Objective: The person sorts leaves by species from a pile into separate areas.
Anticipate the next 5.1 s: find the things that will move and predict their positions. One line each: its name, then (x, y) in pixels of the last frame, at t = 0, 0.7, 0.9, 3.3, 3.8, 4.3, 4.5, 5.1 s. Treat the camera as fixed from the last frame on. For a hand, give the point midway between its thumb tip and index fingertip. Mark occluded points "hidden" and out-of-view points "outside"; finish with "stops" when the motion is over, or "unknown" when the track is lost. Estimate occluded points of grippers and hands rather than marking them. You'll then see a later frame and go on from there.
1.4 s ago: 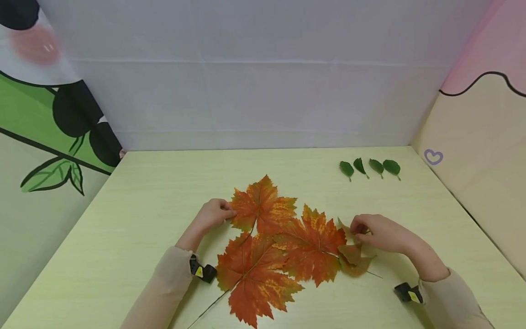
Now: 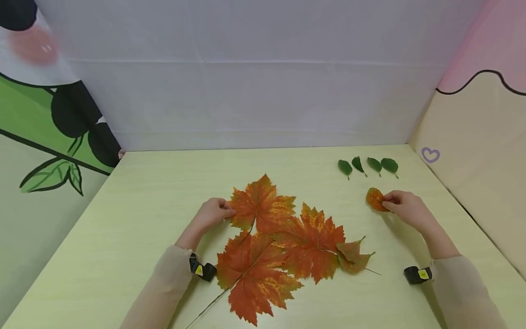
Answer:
small orange oval leaf: (377, 199) (397, 187) stops
right hand: (373, 202) (393, 188) (395, 186) (350, 244) (340, 257) (338, 256) (339, 255) (343, 250)

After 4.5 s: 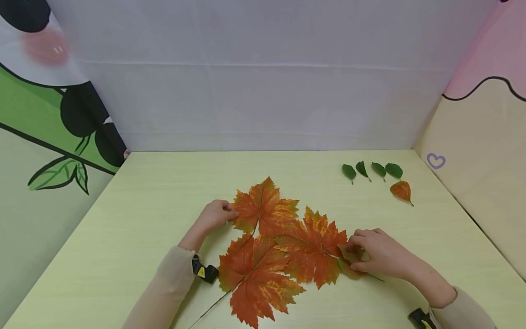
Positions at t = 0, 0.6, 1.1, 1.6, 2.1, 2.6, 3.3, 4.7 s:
small orange oval leaf: (352, 253) (357, 249) (353, 245) (362, 223) (370, 209) (381, 197) (386, 193) (387, 191)
right hand: (341, 259) (346, 254) (351, 241) (357, 222) (365, 208) (374, 196) (381, 189) (374, 219)

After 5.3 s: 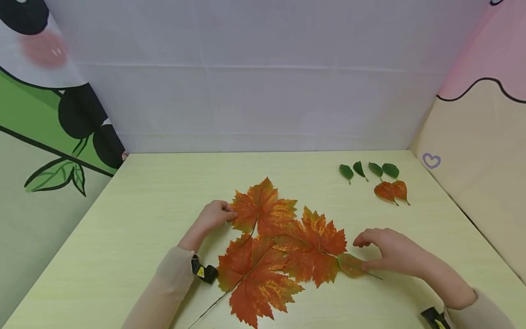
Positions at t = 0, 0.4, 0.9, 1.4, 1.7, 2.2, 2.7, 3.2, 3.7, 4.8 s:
small orange oval leaf: (352, 265) (351, 264) (350, 264) (353, 256) (348, 249) (351, 233) (358, 215) (368, 202) (372, 194) (369, 191)
right hand: (349, 256) (340, 264) (338, 268) (339, 259) (342, 250) (347, 232) (351, 215) (360, 198) (364, 190) (362, 188)

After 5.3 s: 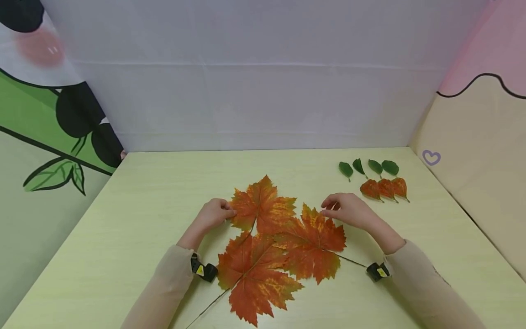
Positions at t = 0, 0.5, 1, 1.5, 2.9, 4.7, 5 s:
orange maple leaf with curved stem: (261, 207) (261, 205) (254, 200) (240, 192) (199, 183) hidden (169, 179)
left hand: (228, 214) (229, 211) (222, 202) (209, 194) (168, 180) unknown
right hand: (316, 209) (292, 223) (293, 224) (298, 216) (296, 210) (302, 209) (302, 210)

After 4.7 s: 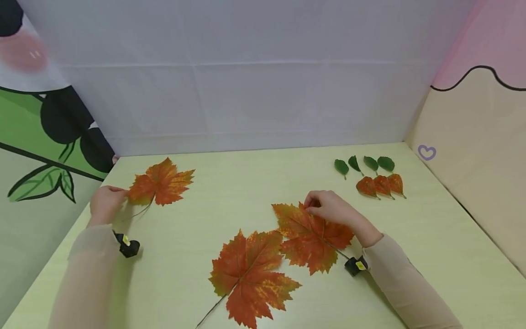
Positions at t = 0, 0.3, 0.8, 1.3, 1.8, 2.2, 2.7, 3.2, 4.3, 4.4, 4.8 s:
large orange maple leaf: (251, 273) (251, 273) (251, 273) (251, 273) (251, 273) (251, 276) (248, 254) (241, 240) (227, 205) (224, 199) (218, 188)

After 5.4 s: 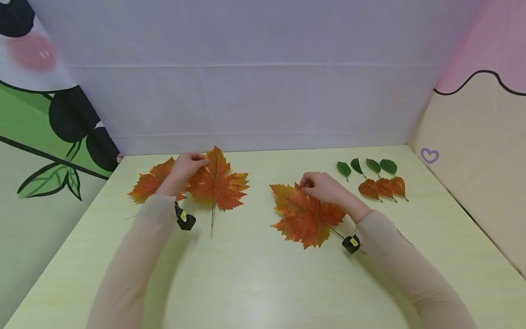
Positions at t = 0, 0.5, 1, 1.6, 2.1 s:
large orange maple leaf: (306, 214) (296, 195) (286, 178) (288, 171) (285, 171)
right hand: (293, 190) (286, 174) (282, 158) (291, 157) (289, 159)

